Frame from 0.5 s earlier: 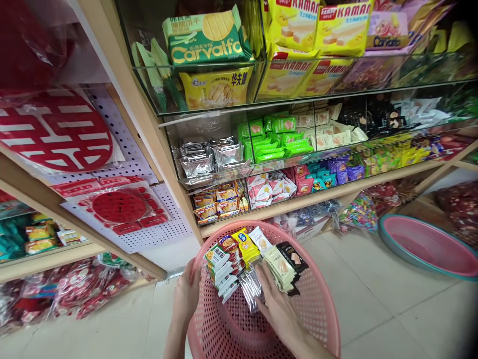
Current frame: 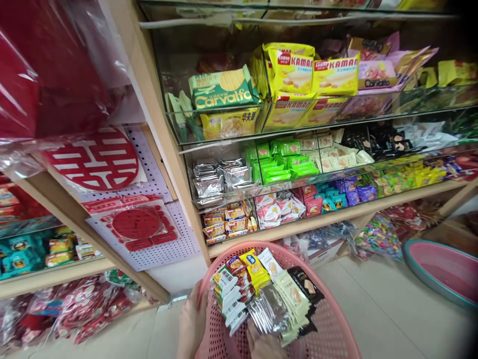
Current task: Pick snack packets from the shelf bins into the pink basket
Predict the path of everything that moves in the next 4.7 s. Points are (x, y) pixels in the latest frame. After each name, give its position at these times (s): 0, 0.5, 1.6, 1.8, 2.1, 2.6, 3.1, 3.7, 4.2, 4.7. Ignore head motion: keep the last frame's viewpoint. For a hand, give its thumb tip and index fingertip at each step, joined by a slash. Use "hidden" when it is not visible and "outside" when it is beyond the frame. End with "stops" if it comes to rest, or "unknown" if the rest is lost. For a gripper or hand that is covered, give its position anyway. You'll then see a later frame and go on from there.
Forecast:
pink perforated basket: (275, 319) (270, 302) (269, 296) (272, 297) (275, 320) (275, 327) stops
bunch of silver snack packets: (208, 182) (208, 182) (208, 181) (208, 179) (217, 185) (280, 288) (274, 295) (271, 301) stops

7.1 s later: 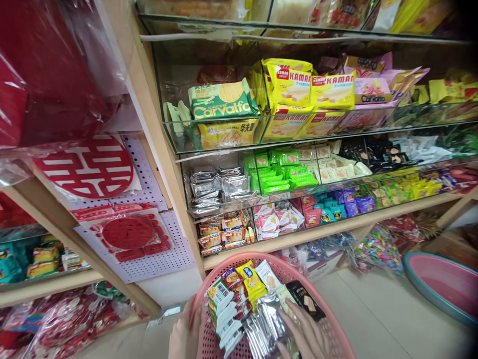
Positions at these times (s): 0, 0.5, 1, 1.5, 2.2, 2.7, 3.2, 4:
pink perforated basket: (273, 323) (272, 321) (271, 318) (273, 318) (271, 320) (270, 324) (276, 347) (276, 355)
bunch of orange snack packets: (233, 233) (233, 233) (233, 233) (233, 233) (232, 238) (238, 246) outside outside
right hand: (285, 336)/(279, 310) (241, 245)/(233, 230) (234, 239)/(227, 216) (236, 239)/(227, 218) (241, 243)/(232, 232) (244, 255)/(239, 238) outside outside

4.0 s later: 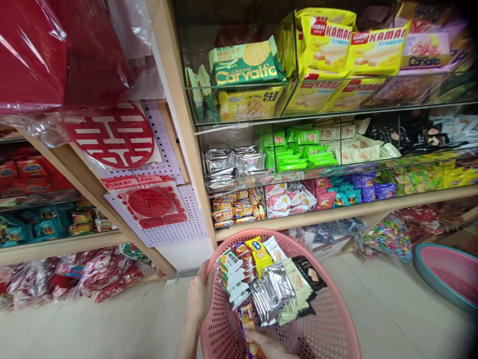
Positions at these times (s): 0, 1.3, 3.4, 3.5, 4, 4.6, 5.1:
pink perforated basket: (279, 309) (277, 309) (276, 296) (277, 295) (272, 287) (273, 290) (277, 297)
bunch of orange snack packets: (249, 327) (236, 331) (236, 317) stops
bunch of orange snack packets: hidden (239, 208) (239, 208) (239, 208) (239, 208) (229, 212) (229, 213)
right hand: (242, 328)/(248, 332) (250, 339)/(238, 313) unknown

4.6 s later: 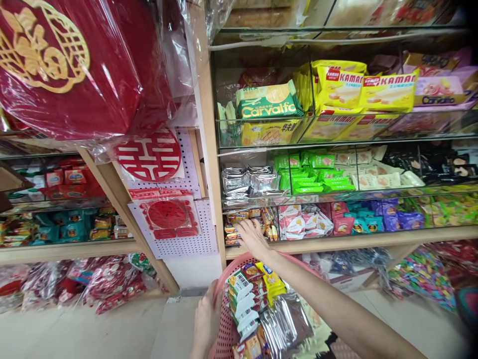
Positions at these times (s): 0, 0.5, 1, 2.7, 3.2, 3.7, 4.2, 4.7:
pink perforated basket: (287, 323) (291, 333) (294, 347) (293, 324) (293, 317) (289, 309) (276, 301) (273, 301)
bunch of orange snack packets: (243, 230) (244, 231) (261, 324) (256, 336) (257, 336) hidden hidden hidden
right hand: (238, 239)/(233, 225) (242, 238)/(237, 226) (265, 338)/(259, 321) outside unknown

